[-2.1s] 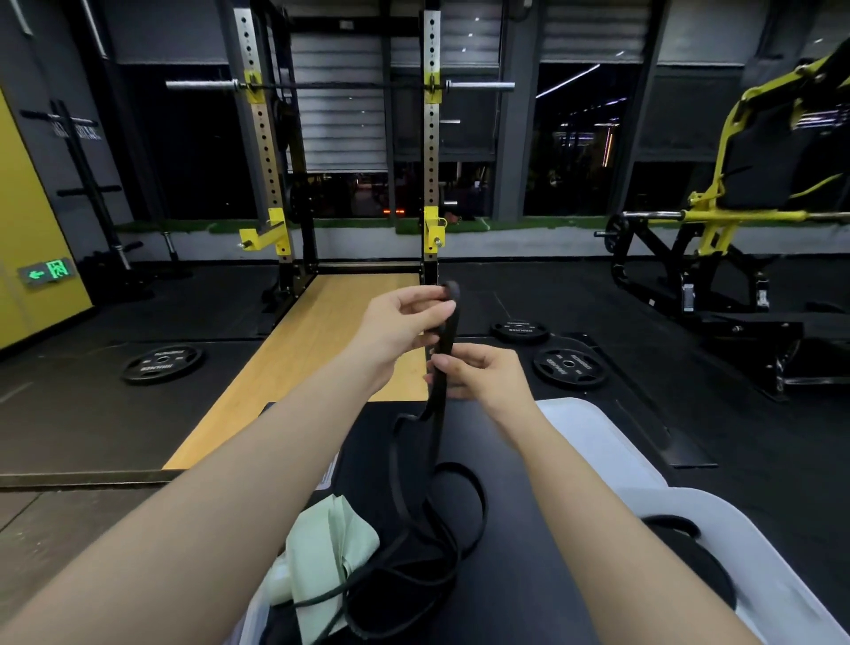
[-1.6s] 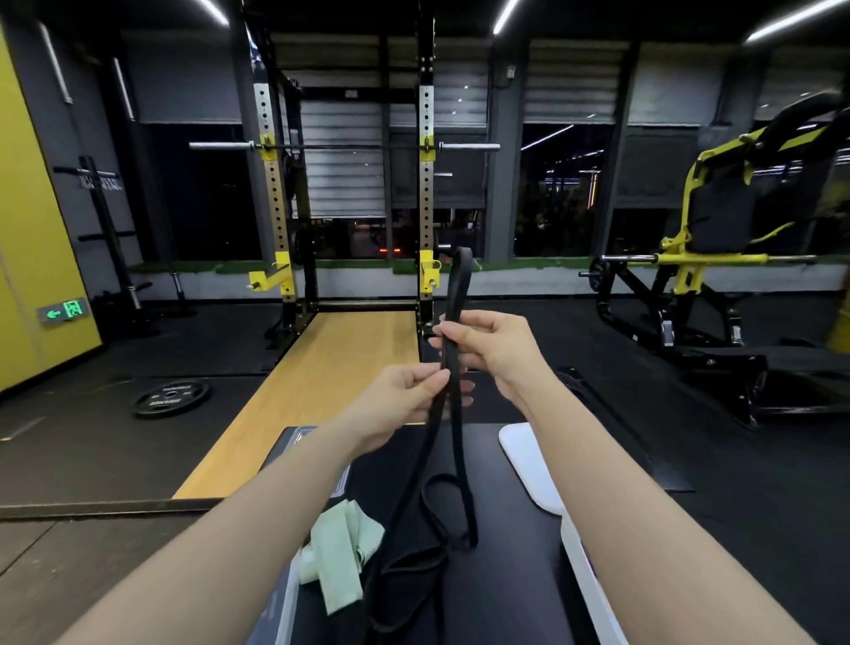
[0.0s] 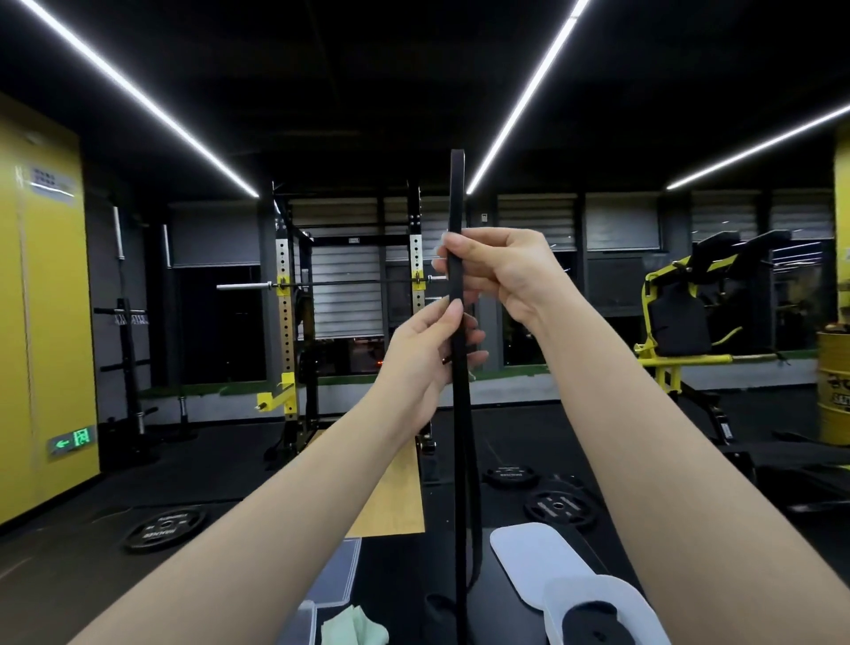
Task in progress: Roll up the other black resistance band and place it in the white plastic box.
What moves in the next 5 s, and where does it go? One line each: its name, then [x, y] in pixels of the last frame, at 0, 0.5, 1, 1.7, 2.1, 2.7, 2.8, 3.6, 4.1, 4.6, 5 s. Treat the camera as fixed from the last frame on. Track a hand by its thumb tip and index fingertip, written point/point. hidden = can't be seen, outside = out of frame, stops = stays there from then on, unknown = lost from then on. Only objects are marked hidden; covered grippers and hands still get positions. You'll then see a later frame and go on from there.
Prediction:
black resistance band: [461, 399] [446, 464] [435, 511] [435, 579] [439, 598] [434, 605] [435, 607] [432, 611] [425, 607] [432, 610] [432, 608]
left hand: [463, 304]/[479, 303] [442, 368]/[445, 361] [431, 438]/[432, 433] [441, 534]/[434, 530] [444, 552]/[439, 549] [438, 540]/[430, 538] [438, 538]/[430, 537] [428, 530]/[422, 530] [430, 567]/[433, 569] [439, 570]/[437, 568] [437, 546]/[431, 544]
right hand: [446, 241]/[444, 239] [433, 334]/[434, 331] [424, 407]/[420, 413] [430, 503]/[434, 504] [431, 525]/[435, 526] [434, 544]/[439, 548] [435, 545]/[441, 545] [431, 553]/[431, 550] [430, 541]/[434, 535] [433, 535]/[438, 535] [434, 552]/[434, 560]

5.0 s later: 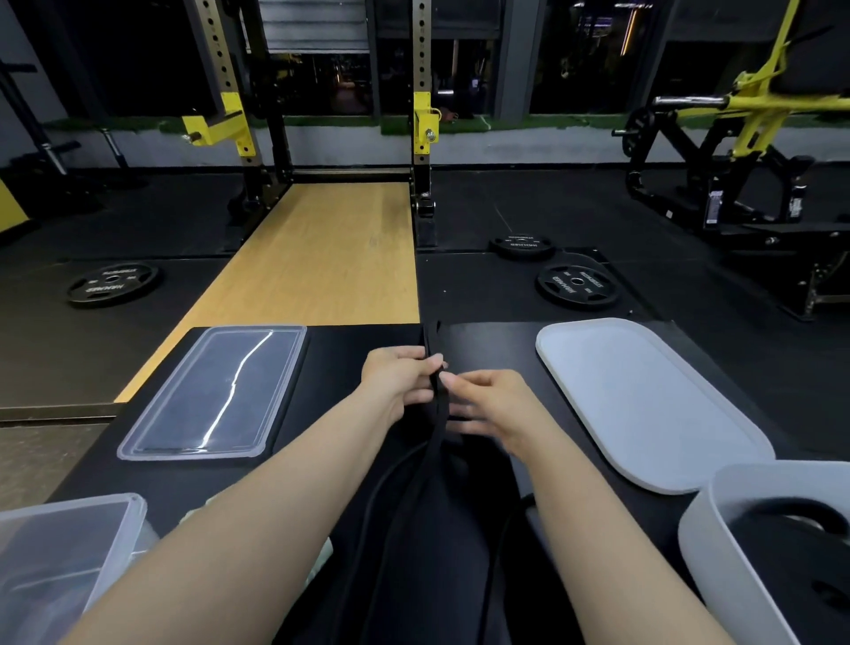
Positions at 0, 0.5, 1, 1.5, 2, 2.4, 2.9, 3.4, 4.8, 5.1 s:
black resistance band: [429, 465] [425, 481] [427, 520] [437, 562] [436, 530] [453, 467] [446, 441] [438, 481] [477, 572] [467, 639]
left hand: [443, 359]/[430, 351] [424, 386]/[432, 401] [436, 447]/[448, 438] [441, 473]/[447, 456] [425, 408]/[418, 388] [431, 358]/[418, 345] [439, 473]/[447, 478] [433, 441]/[450, 457] outside outside
right hand: [437, 375]/[436, 383] [442, 390]/[431, 396] [433, 398]/[427, 414] [443, 465]/[449, 447] [428, 461]/[418, 467] [434, 455]/[443, 453] [447, 416]/[454, 412] [457, 456]/[450, 434] [467, 584]/[477, 549] outside/[484, 605]

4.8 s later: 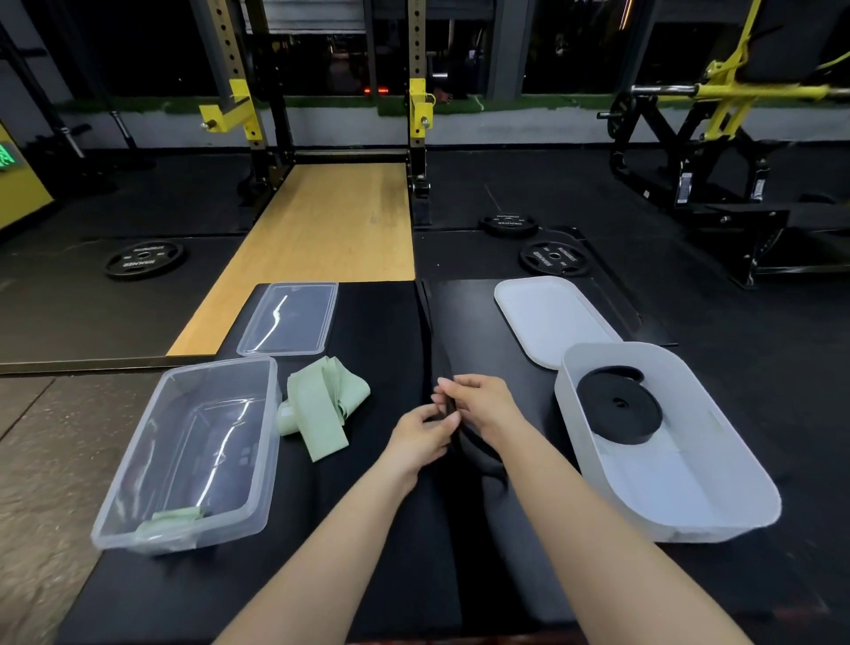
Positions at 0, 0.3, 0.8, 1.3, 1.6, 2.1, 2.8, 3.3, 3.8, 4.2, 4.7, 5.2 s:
black resistance band: [442, 379] [437, 401] [431, 403] [446, 437] [441, 445] [440, 450] [444, 462] [445, 458] [452, 467] [453, 468] [449, 473] [445, 472]
left hand: [459, 413]/[454, 408] [443, 425]/[456, 426] [429, 414]/[436, 410] [476, 493]/[477, 506] [449, 507]/[476, 512] [475, 541]/[464, 547] [469, 544]/[490, 553] [464, 563]/[465, 544] [477, 567]/[477, 555] [466, 577]/[463, 562] [471, 576]/[463, 549] [466, 573]/[456, 552]
right hand: [438, 385]/[445, 381] [435, 406]/[446, 398] [474, 479]/[466, 473] [471, 523]/[468, 505] [465, 564]/[461, 537] [458, 636]/[475, 623] [473, 604]/[482, 614] [477, 594]/[484, 599] [481, 565]/[466, 571] [467, 597]/[476, 557] [481, 586]/[479, 553] [491, 584]/[489, 569]

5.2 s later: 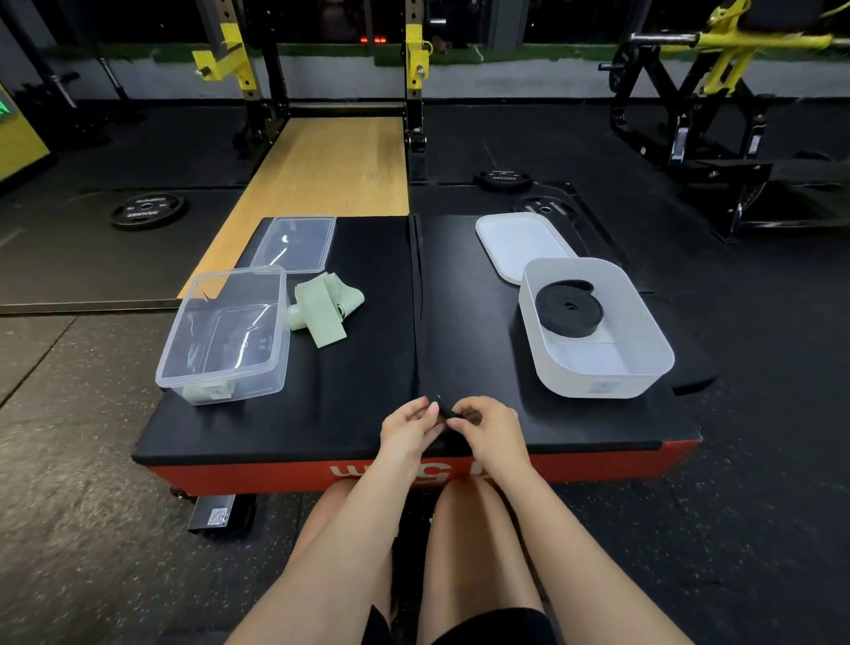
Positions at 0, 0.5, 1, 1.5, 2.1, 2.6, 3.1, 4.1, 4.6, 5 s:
black resistance band: [421, 343] [421, 356] [423, 371] [424, 382] [419, 385] [424, 399] [422, 393] [427, 391] stops
left hand: [435, 411]/[430, 404] [444, 420]/[439, 413] [439, 417]/[438, 415] [426, 410]/[427, 404] [433, 402]/[418, 406] [429, 399]/[411, 388] [428, 395]/[416, 385] [427, 393]/[415, 380] [423, 386]/[415, 383] [423, 384]/[417, 379]
right hand: [453, 417]/[453, 410] [461, 419]/[450, 412] [451, 426]/[449, 423] [435, 415]/[449, 421] [433, 418]/[424, 400] [424, 415]/[439, 405] [430, 410]/[425, 394] [412, 407]/[429, 394] [416, 407]/[418, 388] [412, 406]/[433, 384]

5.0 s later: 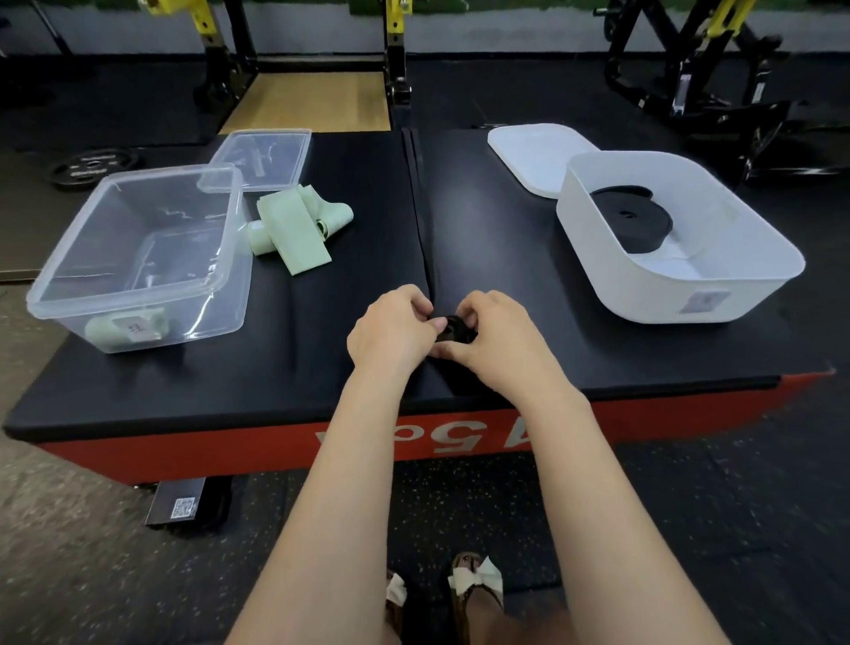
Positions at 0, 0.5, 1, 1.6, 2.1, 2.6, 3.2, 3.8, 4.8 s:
left hand: [442, 311]/[433, 306] [435, 307]/[423, 299] [435, 307]/[424, 295] [431, 312]/[430, 298] [429, 309]/[428, 288] [428, 308]/[422, 279] [428, 304]/[425, 283] stops
right hand: [429, 341]/[455, 312] [438, 339]/[431, 312] [419, 341]/[451, 319] [429, 338]/[427, 307] [418, 326]/[451, 315] [421, 332]/[425, 293] [422, 329]/[432, 296] [415, 327]/[443, 305] [409, 326]/[450, 310]

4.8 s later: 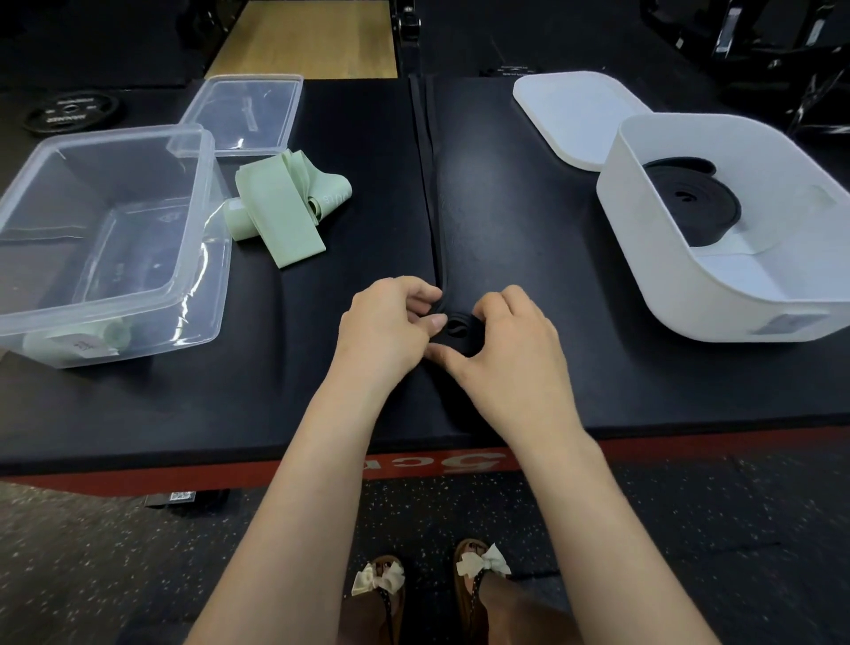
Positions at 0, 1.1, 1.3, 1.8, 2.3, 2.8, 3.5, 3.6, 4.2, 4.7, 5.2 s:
right hand: [420, 340]/[469, 319] [431, 341]/[465, 305] [437, 346]/[452, 288] [424, 340]/[479, 313] [445, 345]/[455, 283] [429, 337]/[457, 299] [414, 349]/[477, 317] [416, 345]/[472, 314] [429, 349]/[458, 291] [428, 343]/[455, 282] [414, 349]/[476, 308]

